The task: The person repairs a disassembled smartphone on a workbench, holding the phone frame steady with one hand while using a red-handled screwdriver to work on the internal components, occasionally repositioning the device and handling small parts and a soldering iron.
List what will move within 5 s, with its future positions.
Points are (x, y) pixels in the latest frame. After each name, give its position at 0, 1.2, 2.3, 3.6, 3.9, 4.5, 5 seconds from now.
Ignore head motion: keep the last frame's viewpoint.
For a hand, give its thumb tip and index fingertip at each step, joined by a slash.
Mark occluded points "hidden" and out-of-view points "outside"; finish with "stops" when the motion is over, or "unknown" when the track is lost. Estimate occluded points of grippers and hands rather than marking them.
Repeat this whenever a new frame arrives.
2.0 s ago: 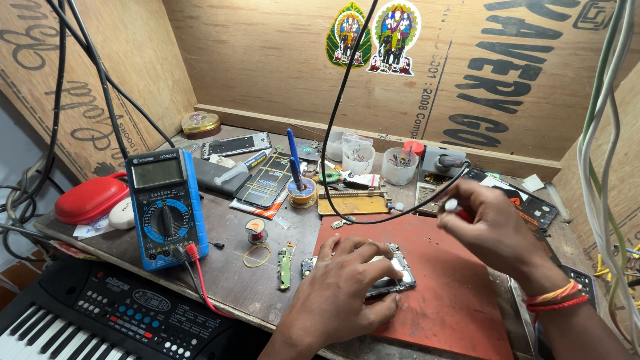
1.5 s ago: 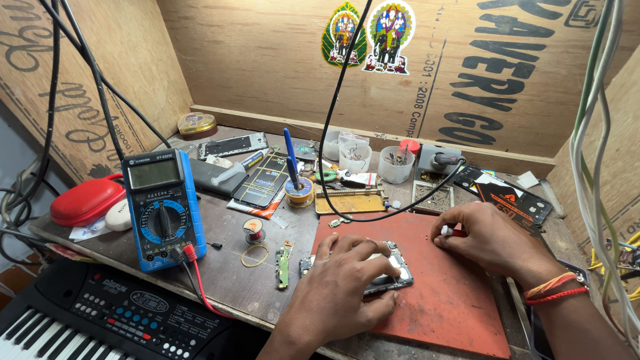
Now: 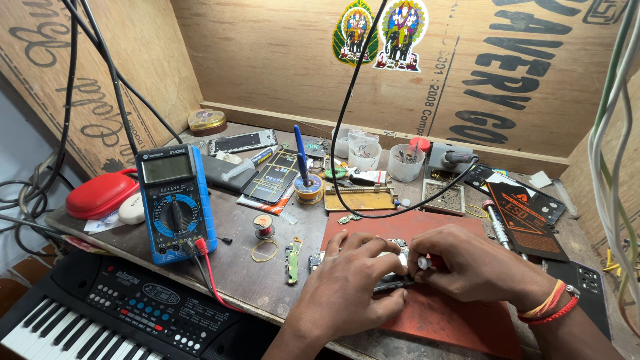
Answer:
right hand: (423, 281)/(414, 270) (414, 269)/(416, 266) (407, 271)/(414, 262) (409, 280)/(412, 264) (409, 274)/(411, 261) (409, 277)/(413, 263) (416, 271)/(414, 259)

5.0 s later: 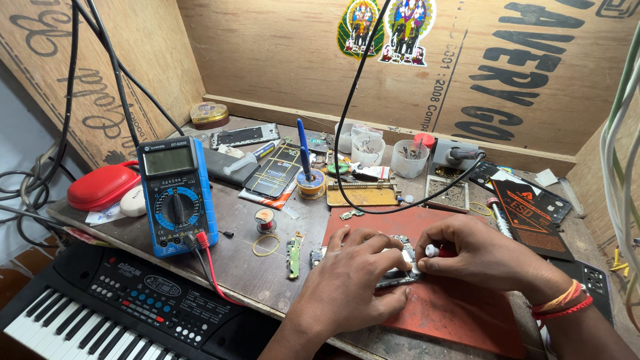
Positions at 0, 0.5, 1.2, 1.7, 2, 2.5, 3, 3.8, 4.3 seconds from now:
right hand: (418, 268)/(416, 256) (417, 278)/(418, 267) (425, 272)/(419, 265) (420, 277)/(422, 263) (423, 276)/(420, 267) (419, 278)/(418, 270) (424, 280)/(420, 269) (429, 278)/(417, 270) (419, 281)/(415, 269)

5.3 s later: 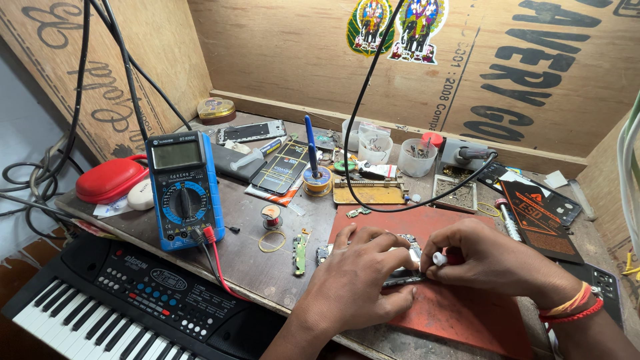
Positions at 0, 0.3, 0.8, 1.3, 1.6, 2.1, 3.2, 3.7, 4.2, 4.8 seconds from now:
red-handled screwdriver with white cap: (447, 259) (445, 261) (445, 264) (469, 246) (454, 238) (445, 236) (472, 215) (451, 241) stops
right hand: (428, 278)/(424, 267) (426, 282)/(428, 270) (429, 282)/(430, 271) (474, 255)/(448, 245) (466, 224)/(475, 207) (455, 224)/(463, 208) (466, 216)/(467, 201) (425, 264)/(428, 255) (421, 268)/(427, 255) (419, 274)/(425, 256)

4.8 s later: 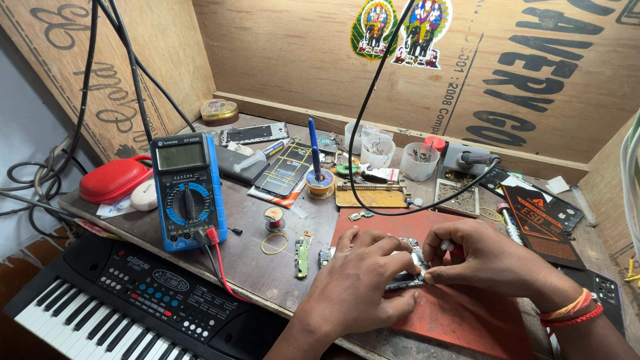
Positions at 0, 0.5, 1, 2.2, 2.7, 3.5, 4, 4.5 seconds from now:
red-handled screwdriver with white cap: (451, 248) (452, 247) (450, 248) (467, 248) (465, 243) (456, 238) (457, 238) (469, 238)
right hand: (420, 278)/(427, 259) (425, 271)/(428, 259) (421, 277)/(425, 258) (453, 247)/(438, 246) (470, 240)/(471, 218) (467, 229)/(479, 210) (468, 229)/(482, 212) (441, 251)/(448, 239)

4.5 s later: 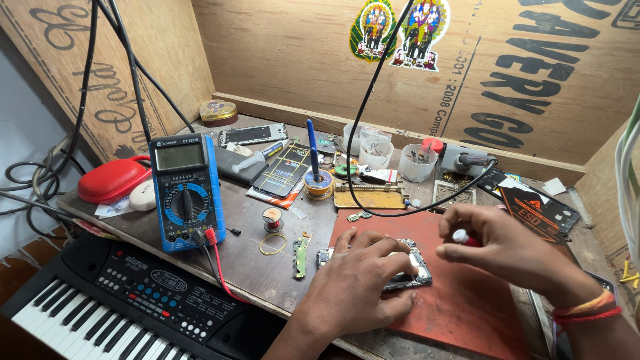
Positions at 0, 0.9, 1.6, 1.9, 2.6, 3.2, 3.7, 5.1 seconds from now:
red-handled screwdriver with white cap: (467, 239) (446, 254) (448, 252) (447, 252) (446, 253) (438, 257) (438, 258) (443, 262)
right hand: (439, 252)/(446, 240) (419, 279)/(428, 259) (420, 272)/(428, 257) (419, 276)/(426, 257) (418, 275)/(426, 257) (420, 276)/(421, 258) (418, 278)/(422, 258) (427, 280)/(425, 271)

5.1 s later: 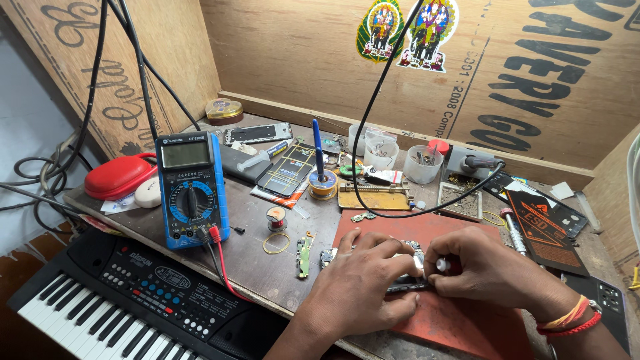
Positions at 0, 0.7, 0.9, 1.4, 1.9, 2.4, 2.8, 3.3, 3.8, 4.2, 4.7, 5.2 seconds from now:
red-handled screwdriver with white cap: (447, 265) (449, 265) (450, 265) (451, 260) (454, 259) (453, 258) (452, 258) (454, 260) (452, 261) (458, 263) (456, 266) (458, 277)
right hand: (430, 283)/(429, 273) (428, 286)/(426, 276) (432, 284)/(425, 274) (423, 280)/(431, 278) (427, 278)/(433, 278) (422, 274)/(436, 279) (419, 277)/(433, 277) (428, 275)/(434, 276) (428, 285)/(433, 279) (432, 287)/(438, 276) (440, 288)/(435, 276) (443, 299)/(426, 293)

